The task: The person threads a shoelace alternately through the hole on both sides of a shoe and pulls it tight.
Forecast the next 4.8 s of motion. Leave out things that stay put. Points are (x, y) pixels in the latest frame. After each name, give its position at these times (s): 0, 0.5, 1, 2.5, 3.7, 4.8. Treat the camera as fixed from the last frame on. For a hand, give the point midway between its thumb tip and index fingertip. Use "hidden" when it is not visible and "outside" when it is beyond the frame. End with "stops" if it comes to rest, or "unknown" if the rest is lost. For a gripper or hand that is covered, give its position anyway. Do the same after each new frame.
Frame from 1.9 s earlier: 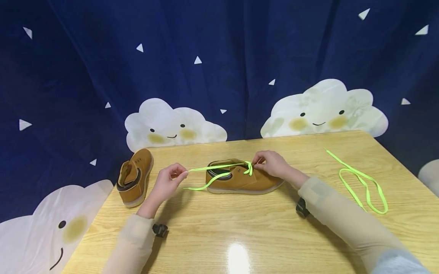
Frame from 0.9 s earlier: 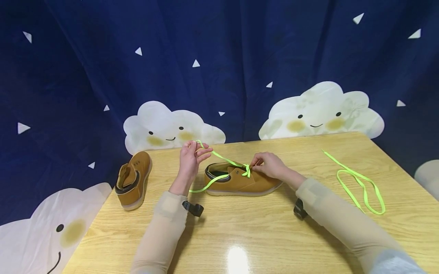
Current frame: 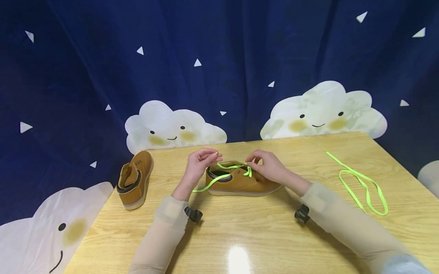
neon green shoelace: (242, 169) (232, 170) (233, 168) (238, 172) (247, 173) (249, 174)
left hand: (220, 153) (229, 161) (232, 166) (237, 170) stops
right hand: (249, 164) (245, 171) (247, 173) (244, 176) (260, 180) (294, 187)

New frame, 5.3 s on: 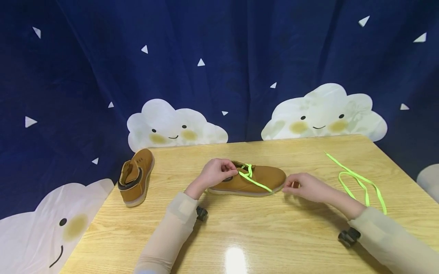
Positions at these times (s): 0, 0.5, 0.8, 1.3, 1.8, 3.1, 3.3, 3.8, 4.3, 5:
left hand: (238, 173) (234, 175) (229, 172) (217, 171) (196, 174) (187, 143) (199, 143) (225, 161) (233, 169) (235, 170)
right hand: (285, 190) (262, 170) (251, 163) (245, 166) stops

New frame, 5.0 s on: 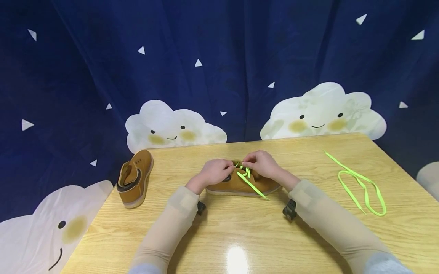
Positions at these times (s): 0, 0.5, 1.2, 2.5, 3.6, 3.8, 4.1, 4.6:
neon green shoelace: (246, 174) (245, 174) (246, 172) (247, 171) (247, 170) (242, 155) stops
right hand: (244, 164) (244, 164) (244, 161) (266, 150) (292, 151) (284, 156) (279, 163) (271, 178)

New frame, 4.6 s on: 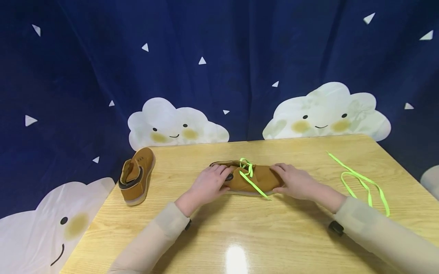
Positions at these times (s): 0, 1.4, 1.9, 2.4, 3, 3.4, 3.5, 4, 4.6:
brown leather shoe: (248, 181) (245, 163) stops
brown leather shoe: (138, 176) (138, 176) (138, 176) (138, 176) (138, 174) (139, 174) (139, 174) (140, 174) (147, 178)
left hand: (234, 178) (231, 161) (230, 162) (189, 169) (134, 176) (134, 179) (134, 180) (132, 181) (136, 182)
right hand: (273, 178) (266, 161) (266, 159) (268, 157) (261, 159) (256, 158) (255, 157) (245, 155) (232, 159)

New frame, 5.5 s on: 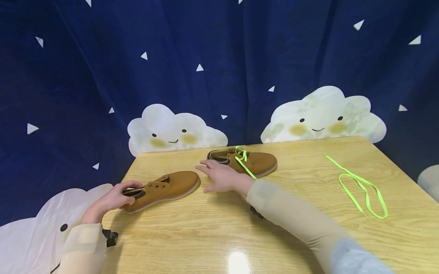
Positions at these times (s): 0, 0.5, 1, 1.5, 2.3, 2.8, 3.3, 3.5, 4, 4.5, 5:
brown leather shoe: (160, 191) (163, 197) (163, 197) (172, 196) (217, 188) (244, 183) (255, 186) (256, 188) stops
left hand: (141, 194) (145, 196) (145, 196) (152, 194) (192, 185) (216, 179) (227, 182) (229, 184) (231, 185) (250, 178) (257, 182)
right hand: (202, 178) (192, 194) (189, 193) (198, 191) (243, 186) (269, 181) (279, 185) stops

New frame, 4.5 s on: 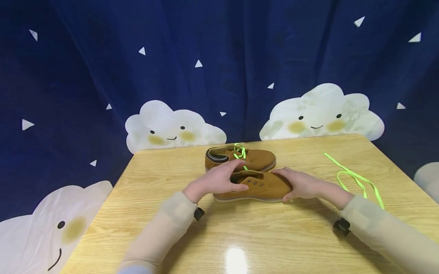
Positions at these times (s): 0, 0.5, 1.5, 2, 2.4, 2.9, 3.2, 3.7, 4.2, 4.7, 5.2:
neon green shoelace: (358, 180) (358, 180) (345, 176) (344, 176) (343, 176) (342, 175) (338, 181) (320, 187) (333, 192) (326, 196) (326, 199)
left hand: (249, 175) (256, 180) (256, 180) (257, 180) (256, 180) (256, 180) (257, 178) (261, 181) (259, 183) stops
right hand: (278, 186) (278, 185) (335, 155) unknown

